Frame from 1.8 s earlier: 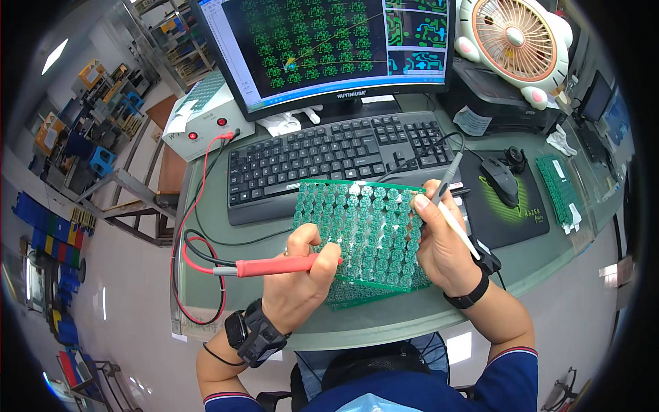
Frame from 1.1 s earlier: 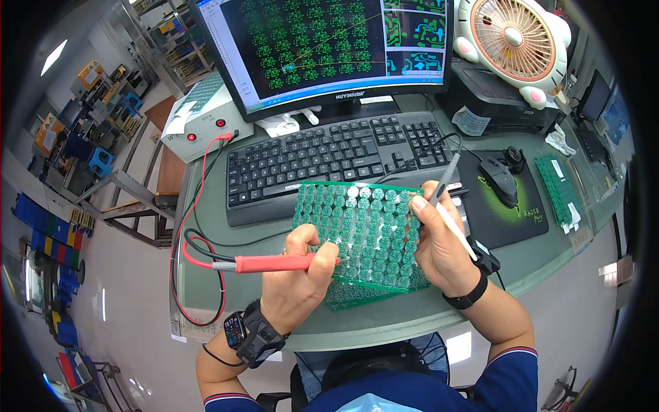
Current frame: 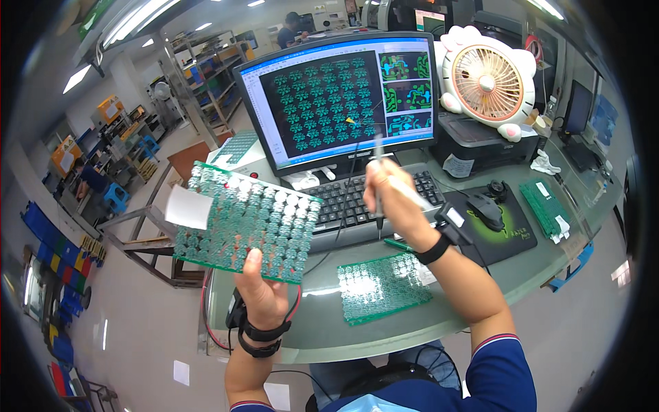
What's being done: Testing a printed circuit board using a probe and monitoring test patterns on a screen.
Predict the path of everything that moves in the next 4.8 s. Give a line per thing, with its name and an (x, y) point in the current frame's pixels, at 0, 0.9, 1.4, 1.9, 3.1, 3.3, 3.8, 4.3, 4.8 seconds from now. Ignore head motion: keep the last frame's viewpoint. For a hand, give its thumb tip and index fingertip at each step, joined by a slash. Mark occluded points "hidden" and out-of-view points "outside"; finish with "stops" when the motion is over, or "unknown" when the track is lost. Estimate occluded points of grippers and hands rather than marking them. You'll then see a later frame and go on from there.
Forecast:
green circuit board panel with white label: (247, 224) (265, 228) (267, 226) (268, 227) (340, 259) (368, 287) (377, 295) stops
red test probe: hidden hidden hidden hidden (233, 278) (184, 289) (268, 262) (340, 280) (343, 279)
gray test probe: (378, 180) (327, 247) (328, 246) (325, 253) (395, 206) (401, 234) (398, 226) (340, 263) (338, 258)
white craft knife: (410, 194) (360, 271) (360, 272) (353, 274) (434, 217) (435, 236) (427, 258) (410, 268) (413, 266)
left hand: (253, 251)/(253, 226) (278, 259)/(288, 237) (283, 258)/(291, 241) (280, 260)/(295, 254) (217, 273)/(245, 280) (195, 293)/(183, 264) (284, 250)/(299, 274) (363, 290)/(361, 286) (364, 289)/(360, 283)
right hand: (369, 165)/(370, 184) (306, 260)/(316, 241) (305, 262)/(316, 241) (301, 266)/(315, 247) (386, 229)/(385, 226) (398, 252)/(397, 248) (383, 231)/(395, 235) (373, 255)/(375, 254) (380, 252)/(379, 251)

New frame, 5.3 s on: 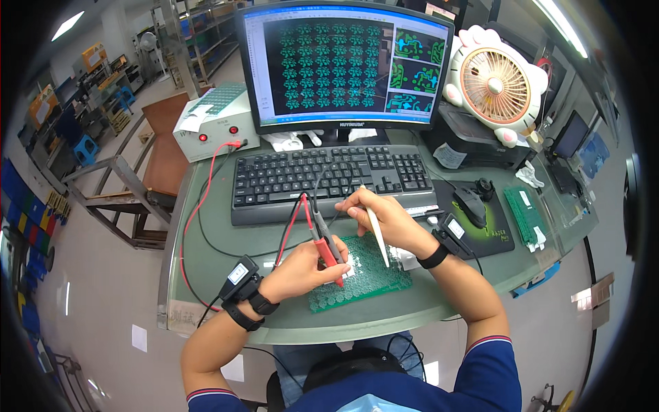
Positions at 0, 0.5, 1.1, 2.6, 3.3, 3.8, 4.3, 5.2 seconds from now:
red test probe: (326, 253) (330, 255) (323, 256) (324, 256) (267, 218) (267, 220) (259, 223) (320, 290)
gray test probe: (327, 237) (331, 237) (323, 241) (330, 245) (265, 201) (264, 202) (259, 203) (347, 293)
white craft knife: (376, 229) (463, 223) (431, 227) (427, 264) (391, 295) (391, 294) (391, 294) (403, 271)
black marker pen: hidden (409, 218) (409, 218) (403, 242) (385, 277) (385, 277) (387, 278) (394, 261)
black marker cap: hidden hidden hidden (347, 250) (292, 198) (285, 197) (280, 194) (334, 259)
left hand: (347, 270)/(342, 263) (350, 271)/(345, 265) (342, 270)/(345, 265) (345, 269)/(349, 267) (271, 199)/(300, 207) (266, 199)/(293, 207) (256, 200)/(283, 194) (328, 326)/(339, 274)
right hand: (349, 211)/(349, 211) (451, 197)/(452, 196) (428, 218)/(429, 211) (383, 247)/(388, 246) (359, 291)/(368, 283) (359, 290)/(368, 283) (363, 291)/(368, 284) (386, 292)/(376, 250)

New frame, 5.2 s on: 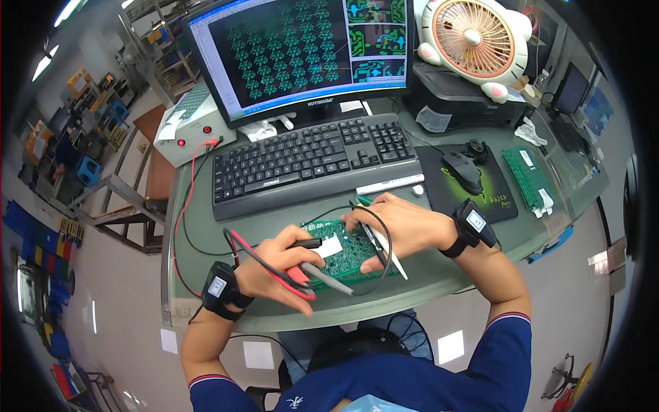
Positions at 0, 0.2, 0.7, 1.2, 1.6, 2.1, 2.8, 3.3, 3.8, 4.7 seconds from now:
green circuit board panel with white label: (345, 252) (344, 252) (341, 248) (328, 232) (334, 244) (325, 219) (340, 241) (346, 249) (340, 250) (335, 246)
red test probe: (297, 276) (306, 274) (308, 281) (256, 221) (278, 221) (342, 276) (360, 307) (361, 313) (326, 326) (286, 224)
gray test probe: (324, 278) (332, 274) (337, 280) (283, 202) (299, 198) (364, 271) (379, 305) (379, 312) (351, 322) (308, 205)
white craft knife: (387, 250) (390, 244) (396, 244) (490, 193) (403, 261) (464, 184) (455, 183) (450, 183) (441, 196) (407, 253)
black marker pen: (373, 241) (376, 238) (385, 237) (481, 167) (395, 243) (460, 164) (452, 169) (447, 169) (434, 177) (395, 232)
black marker cap: (308, 244) (310, 243) (314, 249) (289, 209) (316, 221) (353, 236) hidden hidden (341, 298) hidden
left hand: (308, 312)/(315, 258) (315, 290)/(320, 259) (310, 270)/(321, 261) (297, 252)/(298, 232) (310, 251)/(315, 231) (344, 271)/(318, 256) (351, 285)/(341, 277) (354, 296)/(345, 286) (332, 309)/(308, 302) (313, 248)/(317, 238)
right hand: (368, 274)/(357, 230) (370, 270)/(358, 225) (380, 273)/(368, 219) (446, 167)/(438, 174) (369, 246)/(374, 231) (440, 148)/(429, 148) (424, 150)/(414, 155) (421, 152)/(412, 156) (407, 161)/(398, 164) (371, 237)/(378, 224)

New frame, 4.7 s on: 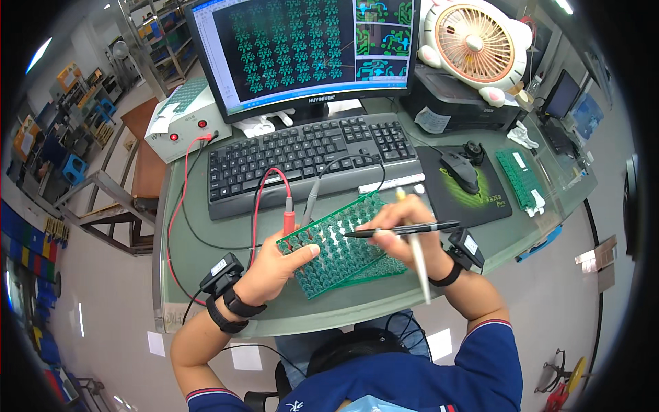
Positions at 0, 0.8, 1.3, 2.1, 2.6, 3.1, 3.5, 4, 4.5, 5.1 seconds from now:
green circuit board panel with white label: (338, 245) (335, 249) (335, 248) (343, 260) stops
red test probe: (288, 224) (289, 223) (288, 223) (277, 245) (283, 252) (289, 248) (233, 233) (250, 263) (269, 278) (276, 280)
gray test probe: (311, 203) (311, 206) (310, 203) (310, 232) (298, 219) (313, 214) (231, 202) (263, 243) (285, 251) (290, 253)
white craft knife: (416, 250) (384, 256) (388, 257) (492, 210) (430, 232) (383, 257) (412, 201) (388, 289) (372, 297) (374, 305)
black marker pen: (404, 230) (379, 240) (382, 240) (477, 185) (386, 205) (361, 218) (401, 173) (396, 203) stops
left hand: (318, 248)/(320, 237) (316, 248)/(319, 235) (316, 247)/(317, 236) (305, 264)/(299, 251) (293, 240)/(298, 267) (309, 248)/(308, 271) (242, 210)/(251, 228) (272, 254)/(285, 290) (294, 280)/(292, 305) (300, 280)/(302, 300)
right hand: (380, 235)/(386, 222) (346, 243)/(357, 232) (356, 242)/(365, 233) (477, 174)/(473, 178) (380, 208)/(381, 206) (330, 236)/(337, 231) (392, 185)/(405, 181) (353, 291)/(349, 280) (347, 296)/(345, 284) (351, 301)/(354, 292)

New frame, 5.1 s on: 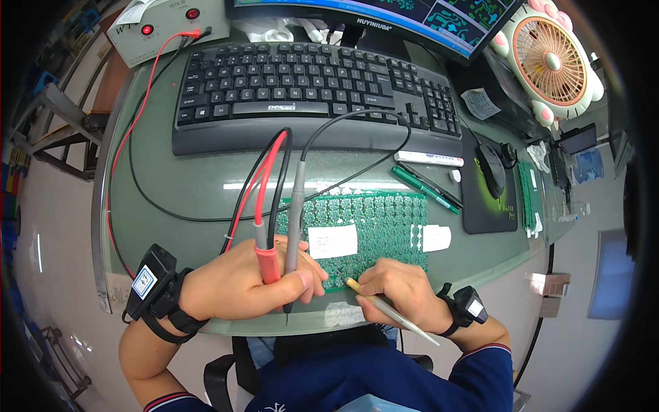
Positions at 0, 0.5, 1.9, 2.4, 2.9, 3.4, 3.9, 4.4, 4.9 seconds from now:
green circuit board panel with white label: (353, 241) (353, 241) (352, 242) (358, 252) (366, 266) (366, 261) (357, 269) (487, 219) (526, 197)
red test probe: (269, 268) (269, 268) (354, 305) (355, 314) (363, 319) (363, 317) (267, 217) (50, 252) (17, 148)
gray test probe: (295, 229) (297, 231) (370, 297) (371, 306) (379, 311) (379, 311) (181, 278) (14, 174) hidden
white craft knife: (389, 311) (399, 310) (419, 239) (424, 249) (429, 263) (427, 259) (432, 281) (517, 259) (536, 209)
left hand: (311, 278)/(303, 297) (311, 280)/(304, 300) (317, 266)/(307, 265) (328, 273)/(316, 265) (338, 276)/(324, 273) (337, 274)/(322, 270) (258, 241)/(243, 243) (37, 193)/(46, 225) unknown
right hand: (359, 298)/(368, 291) (364, 299)/(375, 291) (394, 273)/(386, 214) (402, 277)/(393, 218) (400, 287)/(396, 229) (399, 291)/(396, 228) (400, 306)/(413, 261) (489, 270)/(518, 243) (530, 196)/(541, 199)

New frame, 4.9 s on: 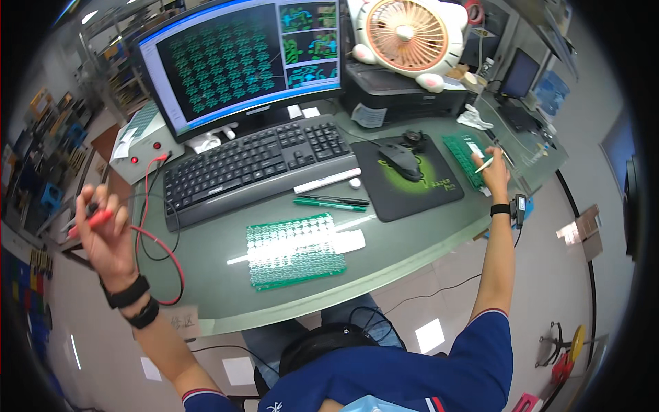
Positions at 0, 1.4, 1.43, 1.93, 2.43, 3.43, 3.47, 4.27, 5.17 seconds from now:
red test probe: (93, 221) (201, 218) (202, 218) (202, 221) (208, 220) (220, 217) (217, 217) stops
gray test probe: (82, 216) (188, 208) (189, 208) (187, 211) (193, 210) (199, 206) (197, 205) (199, 204) (202, 205)
white craft knife: (485, 164) (377, 172) (378, 172) (375, 180) (358, 150) (336, 143) (336, 144) (373, 151) (361, 181)
left hand: (84, 200)/(95, 193) (208, 205)/(216, 201) (208, 205)/(215, 201) (207, 206)/(216, 206) (219, 205)/(228, 205) (227, 204)/(235, 204) (228, 203)/(236, 203) (213, 202)/(230, 207) (212, 203)/(229, 205)
right hand: (471, 157)/(486, 152) (354, 161)/(357, 156) (354, 161)/(356, 156) (349, 165)/(348, 152) (337, 137)/(333, 136) (315, 132)/(316, 129) (316, 132)/(317, 129) (357, 131)/(357, 129) (335, 176)/(335, 165)

